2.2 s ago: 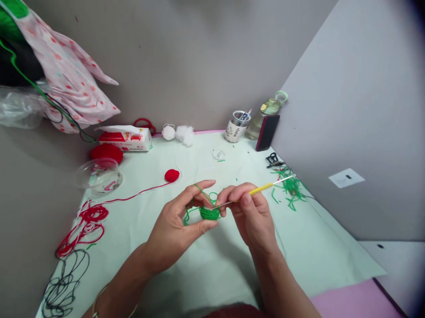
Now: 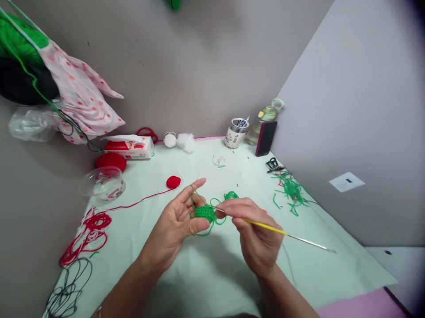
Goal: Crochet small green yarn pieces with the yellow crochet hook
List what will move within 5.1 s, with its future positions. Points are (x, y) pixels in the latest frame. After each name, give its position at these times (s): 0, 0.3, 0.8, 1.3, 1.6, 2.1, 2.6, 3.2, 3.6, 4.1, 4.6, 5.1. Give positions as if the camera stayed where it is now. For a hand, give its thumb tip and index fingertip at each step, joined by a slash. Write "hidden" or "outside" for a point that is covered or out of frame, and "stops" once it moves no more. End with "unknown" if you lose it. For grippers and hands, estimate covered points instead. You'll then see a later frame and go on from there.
yellow-handled crochet hook: (264, 226) (259, 202) (268, 214) (256, 217) (248, 198) (255, 201) (257, 207) (255, 223) (237, 257) (264, 216) (250, 201) (254, 227)
small green crochet piece: (205, 214) (204, 216) (207, 212) (210, 219) (208, 220) (205, 223) (204, 223) (203, 221) (209, 208) (204, 216) (195, 221) (214, 217)
left hand: (210, 217)/(204, 179) (207, 220)/(205, 183) (208, 209)/(214, 188) (220, 229)/(216, 191) (218, 231)/(217, 196) (213, 230)/(219, 201) (211, 230)/(217, 202) (211, 227)/(214, 201) (215, 210)/(211, 191) (209, 222)/(209, 185) (199, 231)/(211, 200) (216, 215)/(222, 194)
right hand: (233, 216)/(225, 213) (241, 203)/(230, 207) (240, 206)/(231, 204) (225, 210)/(217, 210) (237, 198)/(226, 206) (237, 207)/(224, 214) (229, 214)/(218, 220) (223, 220)/(213, 222) (220, 221)/(207, 218) (236, 212)/(227, 210) (234, 204)/(227, 210) (224, 211)/(218, 205)

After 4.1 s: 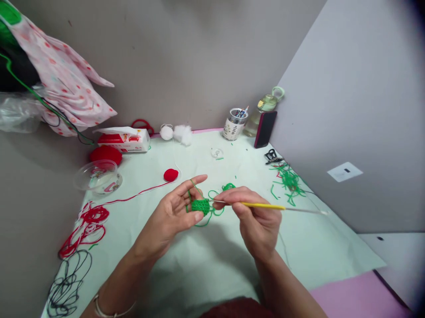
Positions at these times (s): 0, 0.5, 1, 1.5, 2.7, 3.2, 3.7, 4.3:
yellow-handled crochet hook: (262, 206) (247, 191) (250, 217) (254, 186) (257, 191) (262, 198) (266, 196) (260, 199)
small green crochet piece: (201, 207) (191, 212) (211, 208) (203, 207) (201, 210) (197, 203) (196, 203) (200, 206)
left hand: (206, 212)/(206, 177) (195, 222)/(207, 191) (212, 205)/(219, 185) (206, 211)/(209, 181) (207, 217)/(207, 182) (197, 200)/(207, 187) (198, 202)/(204, 194) (203, 210)/(207, 190)
right hand: (233, 202)/(223, 201) (231, 194)/(224, 201) (220, 202)/(215, 196) (241, 187)/(231, 194) (236, 196)/(225, 199) (236, 193)/(227, 193) (244, 194)/(233, 193) (234, 197)/(224, 198)

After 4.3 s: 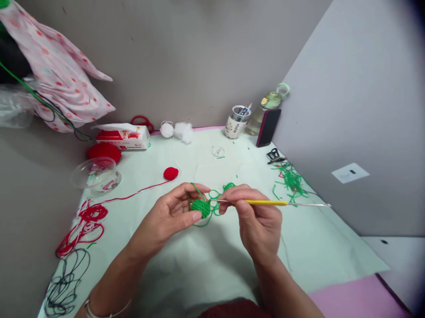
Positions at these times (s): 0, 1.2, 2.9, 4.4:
yellow-handled crochet hook: (265, 202) (257, 195) hidden (257, 192)
small green crochet piece: (201, 208) (203, 212) (211, 205) (210, 211)
left hand: (203, 212)/(208, 191) (208, 217)/(207, 177) (213, 204)/(208, 177) (218, 216)/(211, 180)

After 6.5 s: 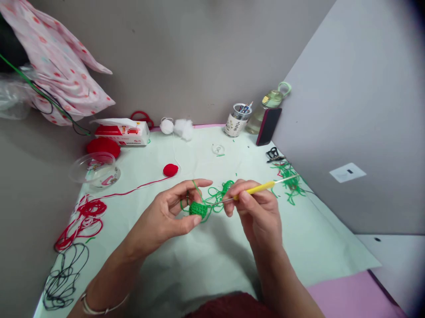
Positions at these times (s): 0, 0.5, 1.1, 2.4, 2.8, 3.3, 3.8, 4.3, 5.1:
yellow-handled crochet hook: (257, 188) (258, 186) (258, 199) (239, 249) (266, 190) (258, 190) (256, 204) (254, 186) (264, 214)
small green crochet piece: (199, 210) (207, 211) (210, 208) (212, 200) (202, 204) (208, 207) (213, 207) (206, 208) (209, 206)
left hand: (205, 217)/(210, 183) (205, 200)/(222, 183) (220, 217)/(215, 177) (212, 197)/(213, 179) (205, 203)/(211, 179) (206, 196)/(218, 178) (218, 213)/(217, 182) (218, 214)/(217, 185) (212, 204)/(216, 179)
right hand: (238, 192)/(230, 196) (241, 187)/(234, 192) (230, 198)/(219, 195) (221, 210)/(211, 206) (245, 190)/(237, 192) (240, 190)/(230, 192) (229, 198)/(220, 197) (241, 189)/(229, 196) (233, 202)/(224, 198)

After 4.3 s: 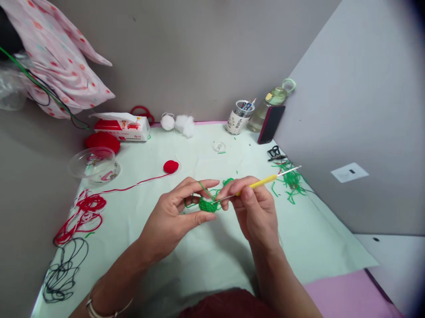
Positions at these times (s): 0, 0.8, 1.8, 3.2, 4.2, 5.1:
yellow-handled crochet hook: (258, 184) (267, 212) (261, 195) (254, 213) hidden (257, 187)
small green crochet piece: (208, 205) (211, 203) (211, 205) (202, 202) (212, 197) (197, 206)
left hand: (220, 212)/(219, 182) (214, 202)/(218, 176) (217, 212)/(218, 179) (209, 207)/(213, 181) (214, 195)/(215, 175) (200, 195)/(219, 187)
right hand: (244, 187)/(231, 194) (236, 200)/(227, 195) (236, 194)/(227, 194) (223, 205)/(211, 204) unknown

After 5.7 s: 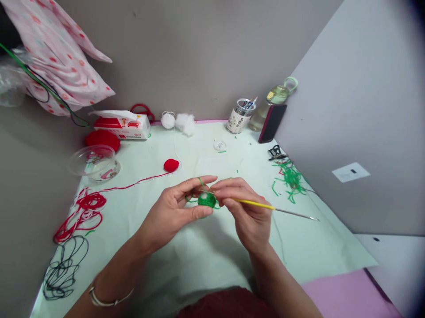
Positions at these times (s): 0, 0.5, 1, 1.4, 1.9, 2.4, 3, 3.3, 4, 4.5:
yellow-handled crochet hook: (255, 203) (256, 185) (250, 196) (252, 186) (256, 196) (238, 249) (268, 199) (262, 189) (253, 184) (261, 203)
small green crochet piece: (207, 201) (205, 204) (206, 205) (207, 205) (202, 205) (213, 196) (203, 198) (201, 202) (197, 204) (214, 203)
left hand: (215, 208)/(216, 179) (215, 211)/(217, 184) (215, 214)/(220, 186) (214, 212)/(216, 183) (209, 211)/(215, 189) (216, 197)/(218, 176) (208, 201)/(215, 174) (202, 192)/(218, 179) (200, 191)/(221, 185) (218, 207)/(221, 181)
right hand: (223, 197)/(215, 196) (239, 191)/(228, 197) (227, 198)/(215, 201) (238, 190)/(227, 196) (230, 199)/(218, 205) (219, 210)/(208, 206) (240, 196)/(230, 195) (240, 188)/(231, 191) (237, 183)/(228, 189) (230, 196)/(222, 195)

